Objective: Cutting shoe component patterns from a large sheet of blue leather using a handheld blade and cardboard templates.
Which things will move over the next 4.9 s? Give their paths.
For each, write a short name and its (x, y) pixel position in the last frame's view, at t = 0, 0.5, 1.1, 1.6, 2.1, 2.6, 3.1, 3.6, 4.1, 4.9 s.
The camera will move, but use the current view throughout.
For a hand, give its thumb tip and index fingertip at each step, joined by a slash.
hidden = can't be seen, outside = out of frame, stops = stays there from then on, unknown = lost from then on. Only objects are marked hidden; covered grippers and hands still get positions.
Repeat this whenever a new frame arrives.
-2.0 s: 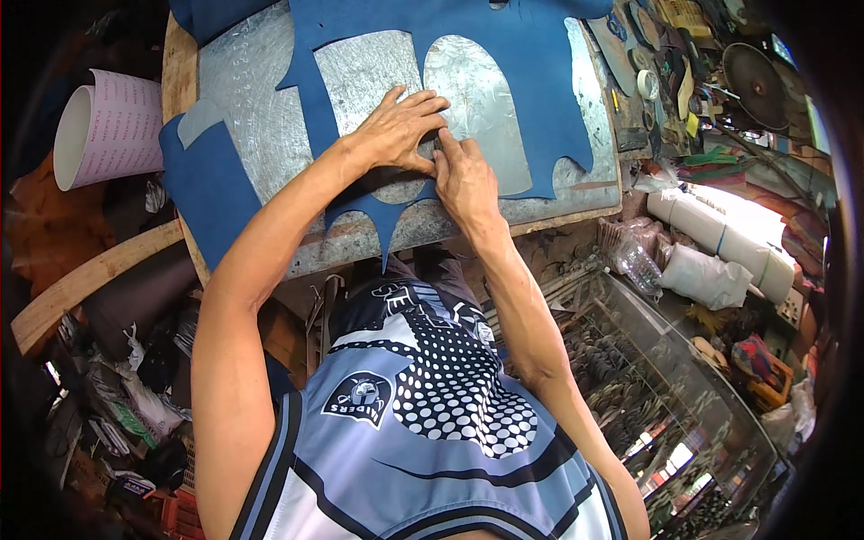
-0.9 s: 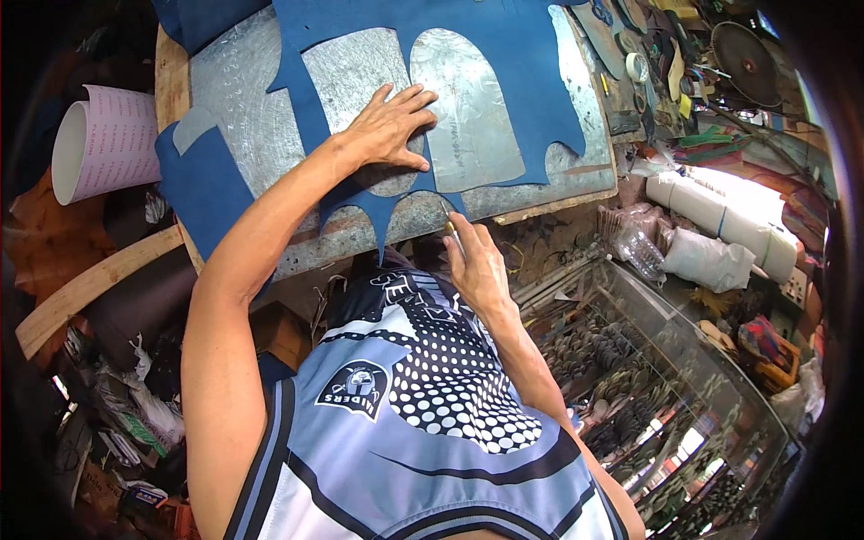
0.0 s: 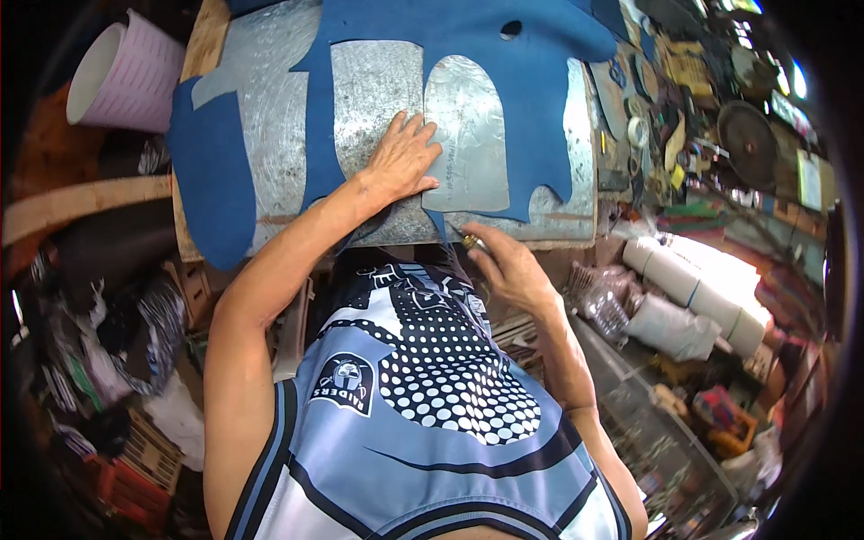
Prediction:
small cutting blade with brass collar: (471, 240) (436, 209) (429, 205) (446, 206) (473, 206) (495, 209) (514, 205) (518, 200) (487, 94) (425, 98)
left hand: (431, 183)/(431, 149) (417, 192)/(424, 150) (418, 198)/(423, 143) (428, 197)/(428, 143) (437, 198)/(429, 144) (470, 190)/(451, 144) (474, 192)/(452, 142) (472, 192)/(452, 144) (458, 164)/(452, 150) (460, 158)/(453, 120)
right hand: (472, 255)/(464, 228) (455, 220)/(436, 204) (454, 215)/(436, 199) (472, 211)/(453, 201) (493, 210)/(475, 200) (507, 213)/(491, 203) (530, 206)/(512, 199) (535, 200)/(519, 194) (499, 95)/(491, 87) (437, 91)/(424, 92)

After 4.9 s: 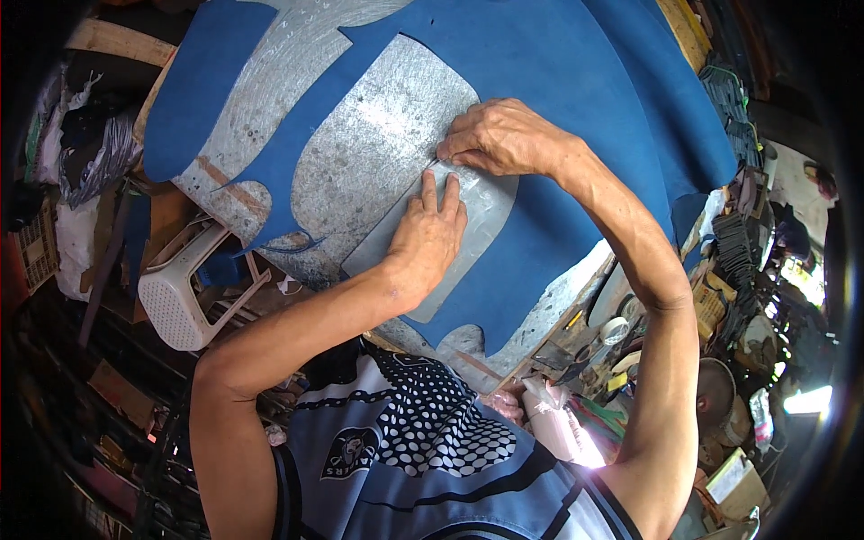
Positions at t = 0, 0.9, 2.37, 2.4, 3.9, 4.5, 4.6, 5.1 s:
small cutting blade with brass collar: (440, 158) (475, 139) (516, 148) (516, 148) (513, 197) (463, 273) (448, 294) (417, 335)
arch-shaped silver-grey template: (441, 229) (438, 227) (438, 222) (438, 222) (434, 215) stops
left hand: (427, 238)/(452, 198) (416, 243)/(448, 199) (418, 249)/(448, 199) (417, 249)/(448, 199) (418, 258)/(462, 201) (421, 254)/(464, 195) (423, 252)/(466, 193) (424, 246)/(460, 193)
right hand: (458, 161)/(445, 151) (487, 142)/(475, 132) (525, 153)/(519, 139) (525, 153)/(519, 140) (517, 206)/(520, 193) (463, 279)/(470, 272) (446, 299)/(454, 291) (414, 343)/(426, 335)

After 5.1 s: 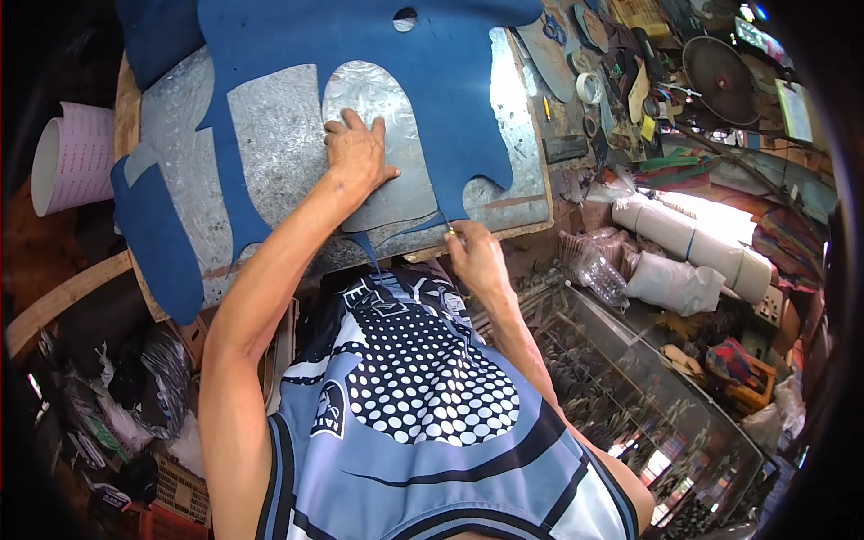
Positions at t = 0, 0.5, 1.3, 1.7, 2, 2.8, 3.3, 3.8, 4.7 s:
small cutting blade with brass collar: (450, 229) (436, 181) (469, 175) (525, 173) (510, 165) (536, 157) (293, 98) (235, 94) (331, 216)
arch-shaped silver-grey template: (379, 148) (380, 144) (396, 148) (469, 133) (452, 126) (485, 119) (466, 121) stops
arch-shaped blue leather piece: hidden hidden (339, 127) (339, 127) (366, 152) (157, 251) stops
long jagged blue leather scrap: (239, 200) (239, 200) (239, 200) (239, 200) (239, 200) (239, 200) (239, 200) (239, 200) (257, 218)
left hand: (390, 173)/(371, 121) (368, 226)/(341, 191) (376, 220)/(385, 227) (305, 142)/(306, 150) (355, 80)/(318, 68) (181, 311)/(178, 303) (207, 122)/(202, 106) (233, 95)/(237, 81) (257, 229)/(243, 215)
right hand: (453, 236)/(457, 224) (434, 191)/(443, 174) (450, 181)/(453, 179) (507, 170)/(509, 171) (499, 163)/(511, 160) (523, 158)/(531, 155) (305, 107)/(295, 85) (241, 99)/(235, 91) (319, 229)/(332, 210)

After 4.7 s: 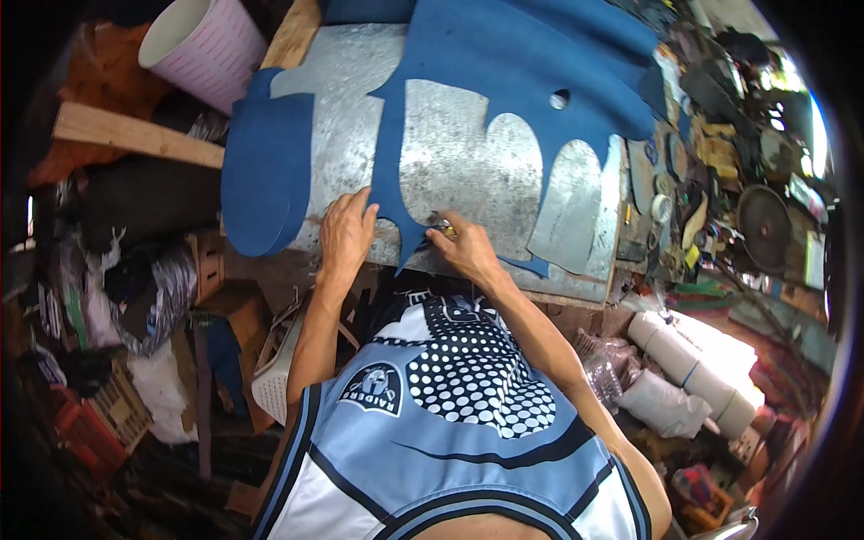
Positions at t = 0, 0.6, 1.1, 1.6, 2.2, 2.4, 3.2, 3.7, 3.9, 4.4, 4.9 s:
small cutting blade with brass collar: (444, 227) (551, 201) (570, 248) (749, 168) (578, 258) (574, 263) (576, 243) (620, 291) (636, 332) (614, 332) (614, 333)
arch-shaped silver-grey template: (568, 208) (568, 208) (568, 208) (568, 208) (568, 208) (568, 208) (561, 201) (589, 245) (603, 297) (587, 298) (588, 298)
large blue leather sheet: (513, 54) (513, 54) (513, 54) (513, 54) (513, 54) (513, 54) (513, 54) (522, 63) (517, 105) (509, 117) (509, 117)
long jagged blue leather scrap: (390, 196) (506, 227) (548, 249) (730, 152) hidden hidden hidden hidden hidden hidden hidden
left hand: (375, 205)/(367, 186) (481, 228)/(482, 213) (547, 238)/(547, 228) (518, 226)/(522, 210) (720, 471)/(732, 473) (704, 492)/(732, 495) (633, 539)/outside (413, 91)/(415, 81) (380, 101)/(374, 94) (433, 196)/(421, 165) (469, 311)/(477, 288)
right hand: (431, 232)/(444, 222) (538, 218)/(544, 207) (557, 244)/(560, 223) (743, 164)/(746, 167) (566, 244)/(559, 233) (562, 249)/(557, 238) (560, 243)/(591, 238) (604, 289)/(604, 288) (621, 332)/(621, 332) (600, 334)/(604, 327) (603, 337)/(615, 315)

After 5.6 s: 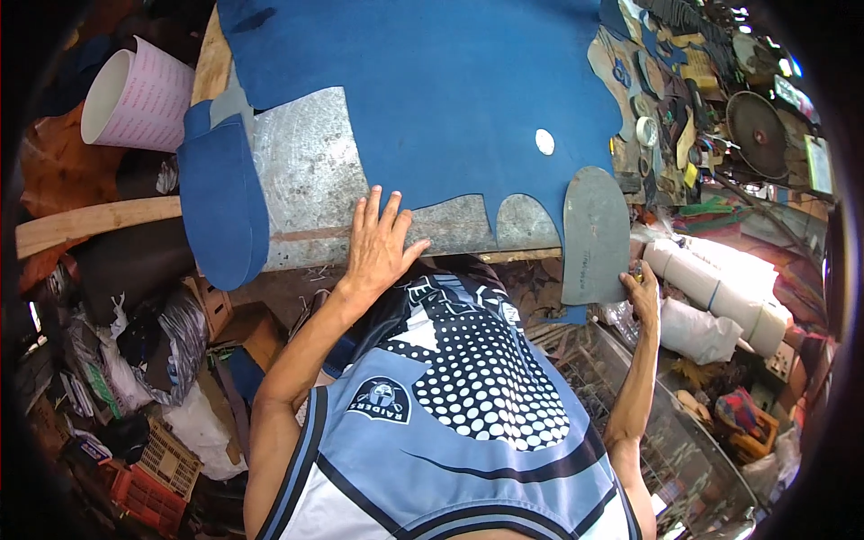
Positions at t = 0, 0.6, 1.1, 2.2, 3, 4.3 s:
small cutting blade with brass collar: (637, 274) (652, 235) (607, 199) stops
arch-shaped silver-grey template: (595, 236) (610, 196) (560, 157) stops
left hand: (425, 243)/(406, 213) (457, 200)/(428, 153) (390, 159)/(354, 133) (401, 96)/(370, 66) (409, 193)/(384, 163) (425, 237)/(404, 209)
right hand: (623, 277)/(629, 269) (633, 234)/(637, 225) (593, 192)/(594, 187) (599, 184)/(596, 184) stops

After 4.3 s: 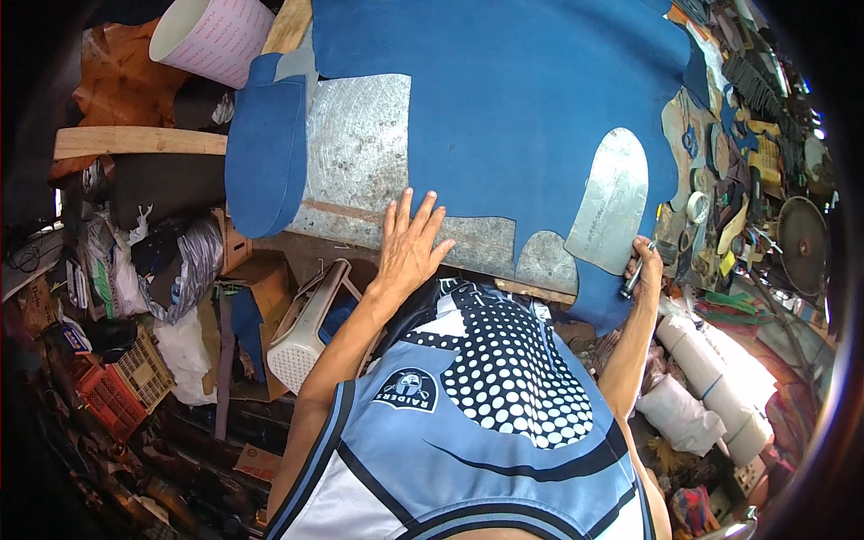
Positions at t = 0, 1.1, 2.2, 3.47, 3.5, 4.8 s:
small cutting blade with brass collar: (640, 266) (642, 267) (641, 264) (630, 240) (636, 245) (667, 248)
arch-shaped silver-grey template: (610, 202) (614, 203) (617, 199) (598, 192) (604, 195) (649, 165)
left hand: (450, 244)/(438, 210) (454, 179)/(437, 152) (411, 212)/(391, 168) (487, 99)/(480, 64) (490, 96)/(483, 62) (551, 302)/(569, 265)
right hand: (638, 240)/(636, 239) (640, 238)/(638, 238) (643, 235)/(642, 235) (622, 237)/(618, 239) (626, 239)/(622, 241) (672, 224)/(672, 213)

